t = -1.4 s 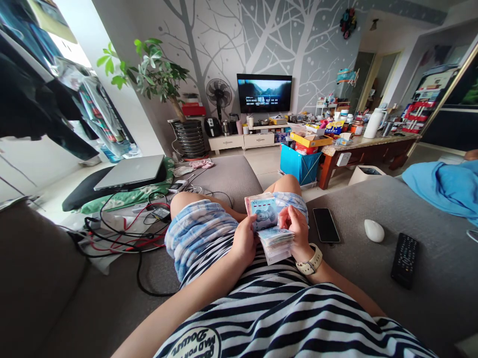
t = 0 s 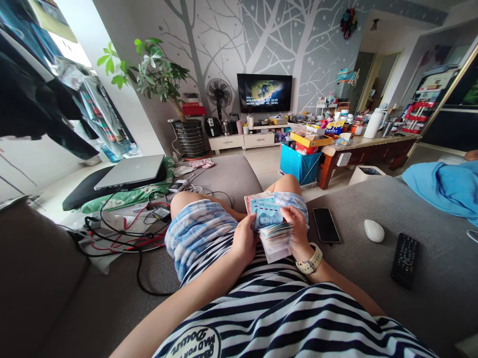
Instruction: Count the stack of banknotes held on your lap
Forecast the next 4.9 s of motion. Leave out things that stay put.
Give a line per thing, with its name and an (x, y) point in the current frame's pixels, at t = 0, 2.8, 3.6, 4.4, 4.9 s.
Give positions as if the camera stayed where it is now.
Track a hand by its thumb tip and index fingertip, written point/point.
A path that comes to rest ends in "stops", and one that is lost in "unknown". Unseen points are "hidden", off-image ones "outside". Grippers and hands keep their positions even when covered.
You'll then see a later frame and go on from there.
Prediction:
right hand: (281, 208)/(284, 219) (304, 260)/(309, 268) (278, 213)/(280, 220) stops

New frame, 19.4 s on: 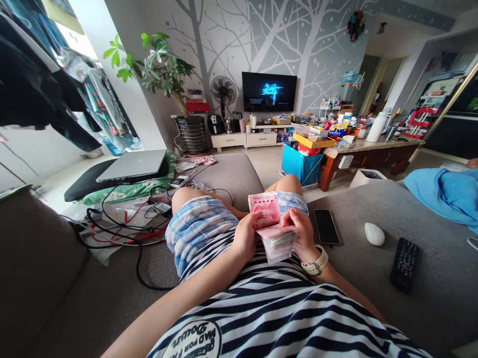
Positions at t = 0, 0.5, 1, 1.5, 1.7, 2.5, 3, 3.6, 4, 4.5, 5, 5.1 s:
left hand: (262, 214)/(264, 215) (267, 217)/(267, 216) (262, 214)/(263, 216) (259, 216)/(261, 219) (260, 216)/(262, 219) (266, 216)/(264, 218) (263, 214)/(263, 218) (260, 217)/(263, 217) (259, 214)/(262, 217) (262, 216)/(256, 224) (266, 218)/(264, 218) (266, 219)/(264, 217)
right hand: (289, 210)/(287, 225) (287, 209)/(288, 218) (285, 211)/(288, 220) (285, 212)/(287, 220) (285, 212)/(286, 219) (286, 210)/(288, 215) (284, 211)/(286, 220) (286, 211)/(288, 220) (286, 210)/(288, 220) (289, 209)/(286, 222) (285, 209)/(286, 215) (284, 209)/(284, 216)

